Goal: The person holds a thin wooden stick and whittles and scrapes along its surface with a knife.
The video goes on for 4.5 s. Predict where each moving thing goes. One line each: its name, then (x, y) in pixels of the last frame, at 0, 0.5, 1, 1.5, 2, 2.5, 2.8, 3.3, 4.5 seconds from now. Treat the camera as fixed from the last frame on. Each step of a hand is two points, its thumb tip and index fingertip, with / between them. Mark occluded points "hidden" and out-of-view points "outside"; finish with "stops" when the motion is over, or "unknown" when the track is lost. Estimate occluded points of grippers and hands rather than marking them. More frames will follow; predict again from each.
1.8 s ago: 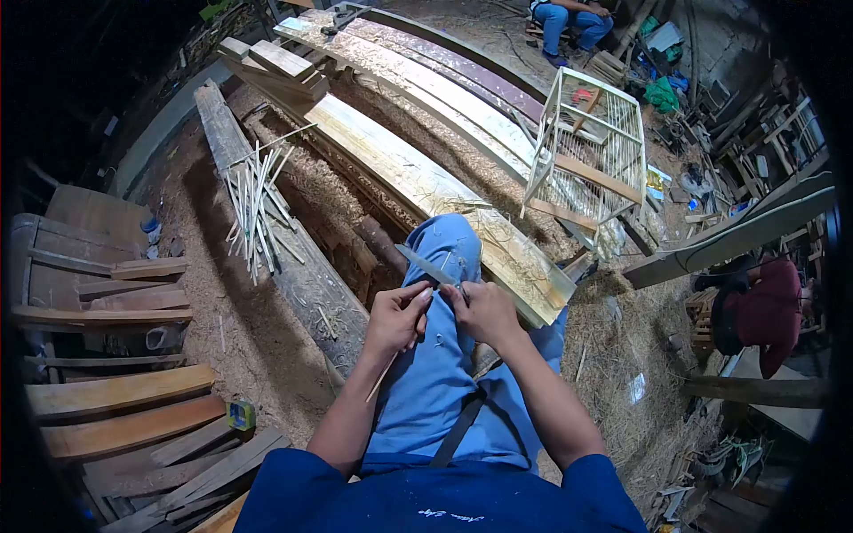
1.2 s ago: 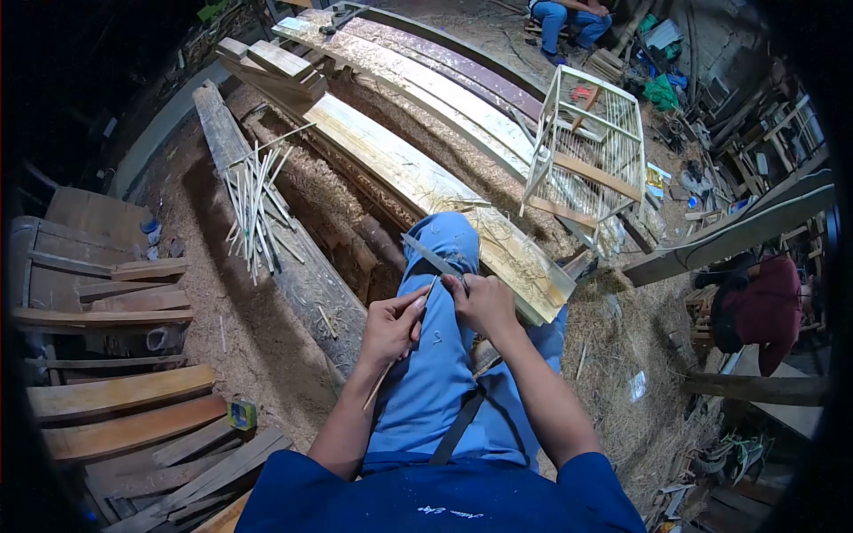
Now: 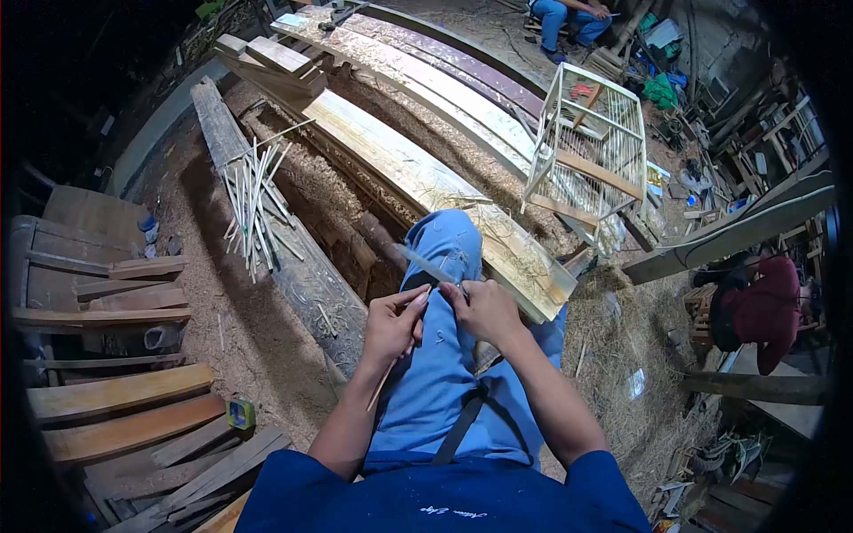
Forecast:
knife with steel blade: (439, 274) (445, 261) (481, 295) (430, 337) (427, 338) (431, 319) (439, 313) stops
thin wooden stick: (405, 340) (403, 342) (399, 359) (404, 376) (395, 387) (405, 370) (407, 362) (404, 366) (405, 369)
left hand: (424, 296)/(430, 287) (422, 307)/(426, 297) (418, 324)/(419, 324) (416, 345)/(421, 350) (407, 365)/(414, 360) (422, 344)/(422, 338) (425, 336)/(424, 329) (418, 346)/(420, 338) (423, 347)/(423, 334)
right hand: (446, 287)/(463, 301) (452, 272)/(468, 290) (479, 314)/(479, 321) (441, 356)/(458, 360) (436, 357)/(456, 361) (444, 337)/(462, 331) (446, 332)/(462, 335) stops

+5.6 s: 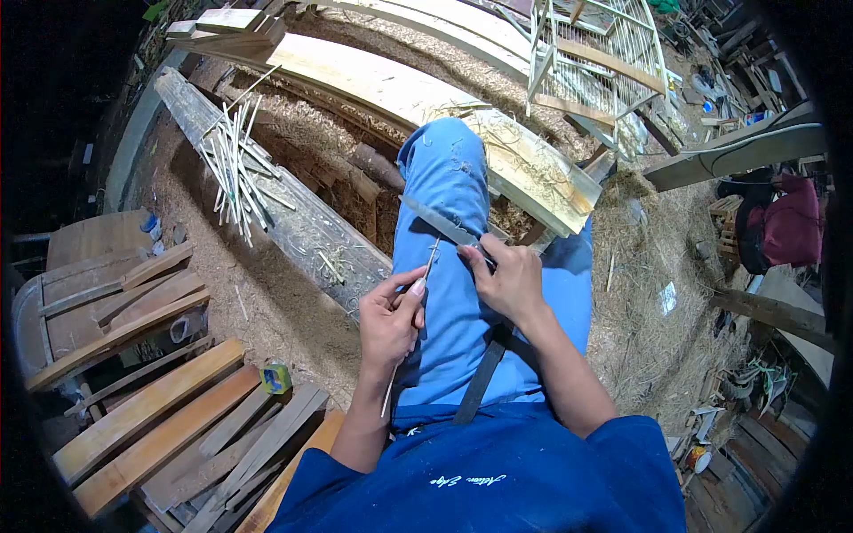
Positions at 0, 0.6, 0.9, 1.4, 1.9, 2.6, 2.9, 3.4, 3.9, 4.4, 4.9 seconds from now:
knife with steel blade: (452, 232) (447, 237) (440, 252) (449, 238) (440, 252) (443, 238) (450, 227) (445, 217) (446, 213) (459, 197) (445, 210)
thin wooden stick: (409, 324) (407, 321) (409, 315) (409, 320) (408, 320) (407, 320) (409, 314) (414, 278) stops
right hand: (463, 251)/(484, 258) (457, 258)/(481, 266) (455, 268)/(478, 274) (461, 254)/(486, 262) (454, 268)/(480, 275) (458, 256)/(482, 265) (462, 248)/(484, 258) (457, 237)/(477, 245) (460, 233)/(485, 238) (471, 220)/(485, 230) (458, 228)/(482, 236)

